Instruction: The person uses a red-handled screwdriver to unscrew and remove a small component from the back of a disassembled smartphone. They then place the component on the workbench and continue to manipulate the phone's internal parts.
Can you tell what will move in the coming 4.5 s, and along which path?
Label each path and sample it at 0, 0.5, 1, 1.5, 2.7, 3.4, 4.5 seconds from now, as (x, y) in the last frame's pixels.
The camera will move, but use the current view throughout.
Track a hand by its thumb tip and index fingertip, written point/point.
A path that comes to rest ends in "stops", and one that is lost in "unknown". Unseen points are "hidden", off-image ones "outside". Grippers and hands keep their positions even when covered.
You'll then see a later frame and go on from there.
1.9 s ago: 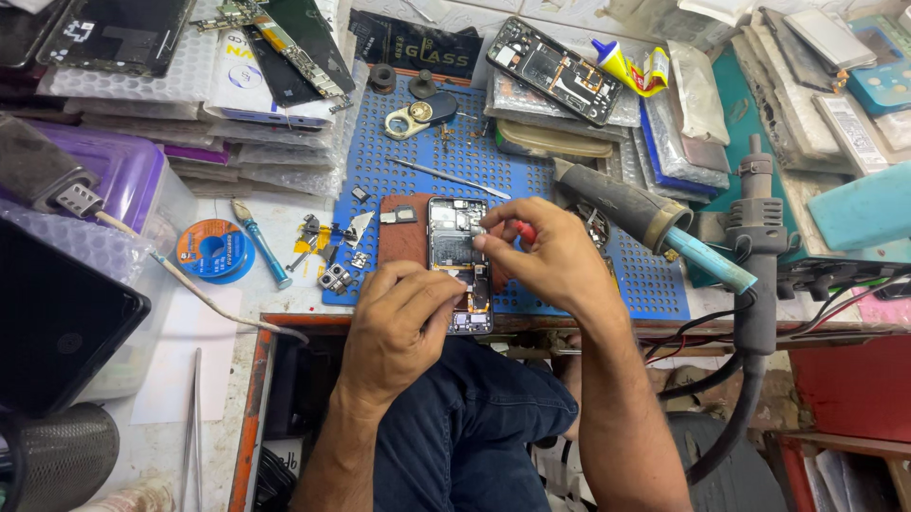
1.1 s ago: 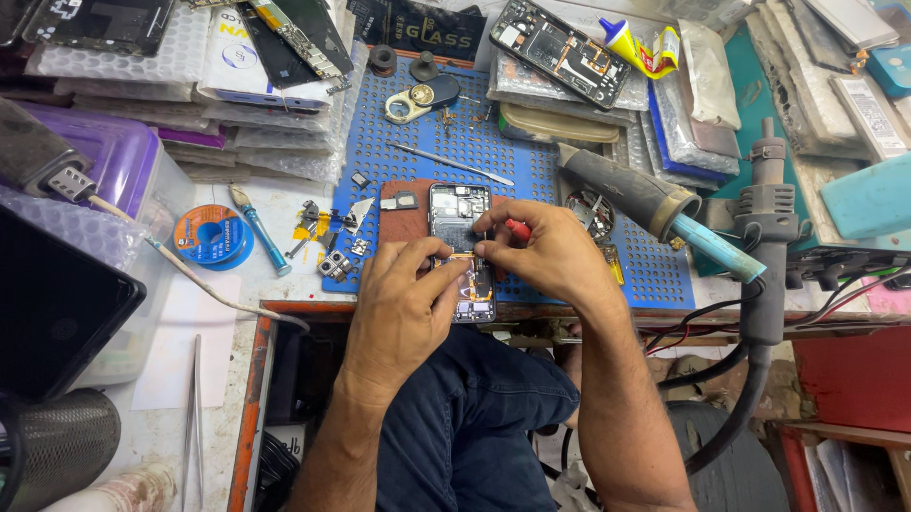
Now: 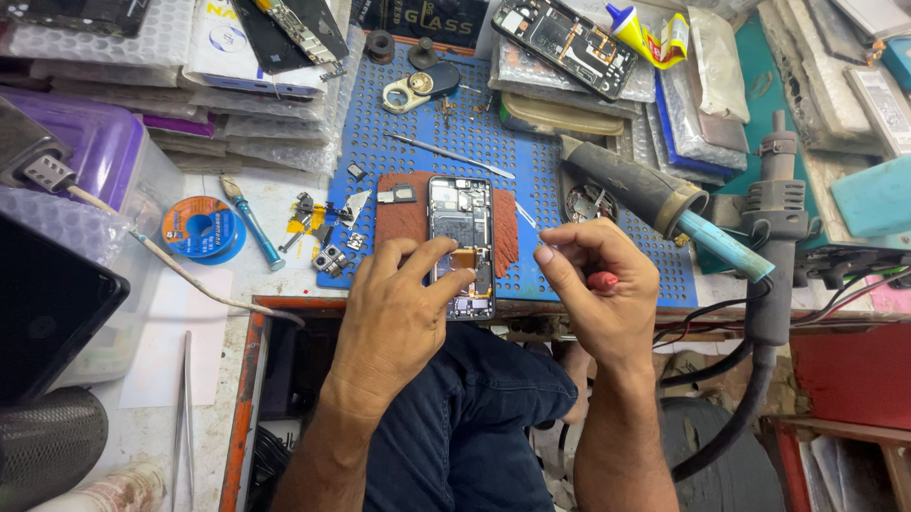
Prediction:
open smartphone chassis with copper battery bay: (461, 247) (465, 247) (462, 246) (462, 248) (462, 248) (473, 269) (478, 366)
red-handled screwdriver: (602, 282) (597, 297) (605, 289) (575, 219) (544, 201) stops
left hand: (448, 293)/(469, 274) (459, 301)/(466, 271) (453, 301)/(464, 273) (425, 301)/(441, 266) (416, 340)/(402, 327) (426, 333)/(396, 299) (493, 405)/(437, 326)
right hand: (541, 256)/(548, 239) (540, 270)/(547, 254) (550, 266)/(558, 243) (562, 214)/(585, 156) (519, 326)/(533, 306) (510, 338)/(519, 319) (509, 379)/(521, 358)

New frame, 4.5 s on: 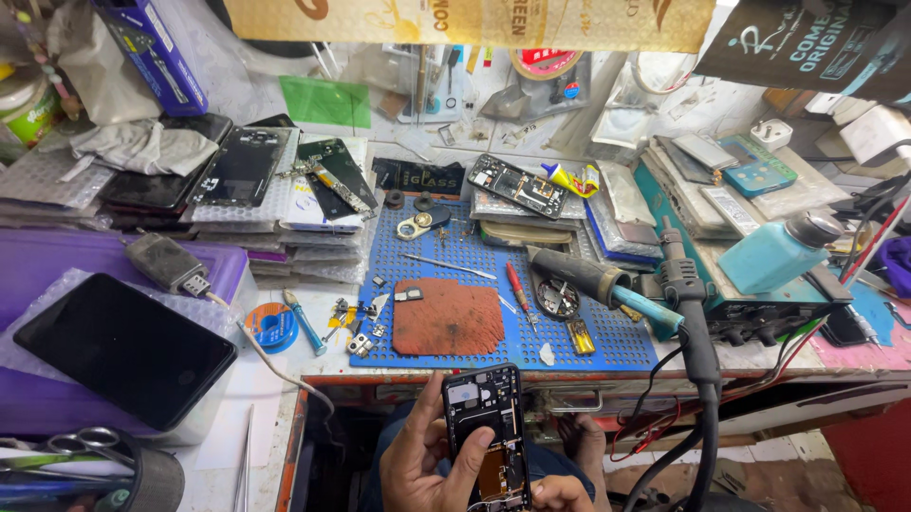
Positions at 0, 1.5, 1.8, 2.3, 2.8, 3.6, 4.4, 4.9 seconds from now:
open smartphone chassis with copper battery bay: (487, 441) (467, 428) (466, 386) (458, 365) (450, 363) (442, 360) (442, 362) (451, 361)
left hand: (484, 434)/(437, 373) (460, 402)/(424, 358) (449, 400)/(425, 366) (445, 391)/(421, 359) (437, 388)/(417, 359) (436, 387)/(421, 359) stops
right hand: (528, 476)/(536, 454) (512, 487)/(508, 453) (509, 446)/(506, 414) (509, 424)/(508, 398) (505, 439)/(505, 403) outside/(512, 494) outside/(519, 502) (570, 425)/(578, 405)

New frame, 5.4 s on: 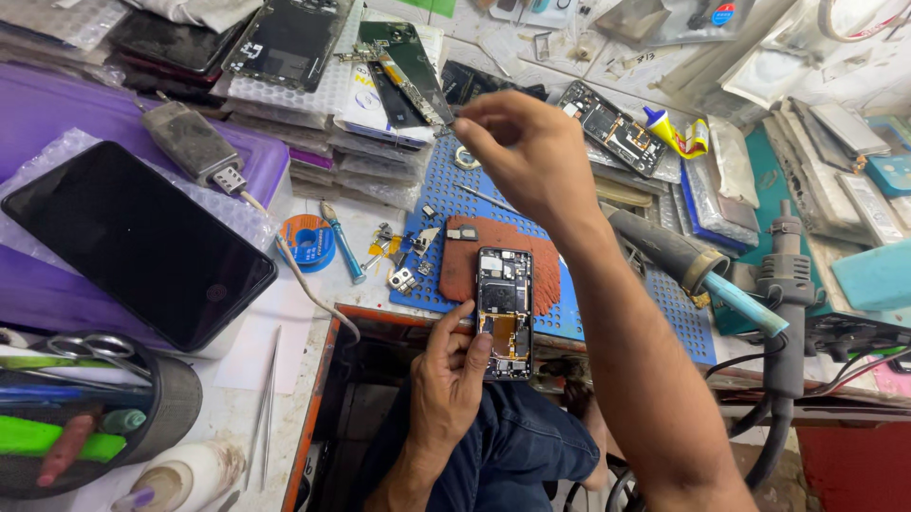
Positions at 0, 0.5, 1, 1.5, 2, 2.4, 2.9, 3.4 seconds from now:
long narrow circuit board: (404, 85) (394, 71) (474, 80) (397, 61) (408, 84) stops
black phone frame with flex cables: (612, 128) (612, 128) (612, 128) (612, 128) (612, 128) (604, 119) (580, 135) (483, 342)
left hand: (486, 338)/(471, 304) (484, 334)/(468, 299) (487, 336)/(469, 301) (481, 331)/(465, 297) (488, 335)/(470, 301) (488, 335)/(470, 301) (472, 330)/(440, 292) (442, 383)/(444, 309)
right hand: (461, 128)/(467, 119) (418, 92)/(427, 88) (488, 118)/(508, 121) (416, 85)/(433, 82) (446, 90)/(468, 81) (620, 167)/(626, 145) (603, 171)/(605, 152) (509, 403)/(513, 378)

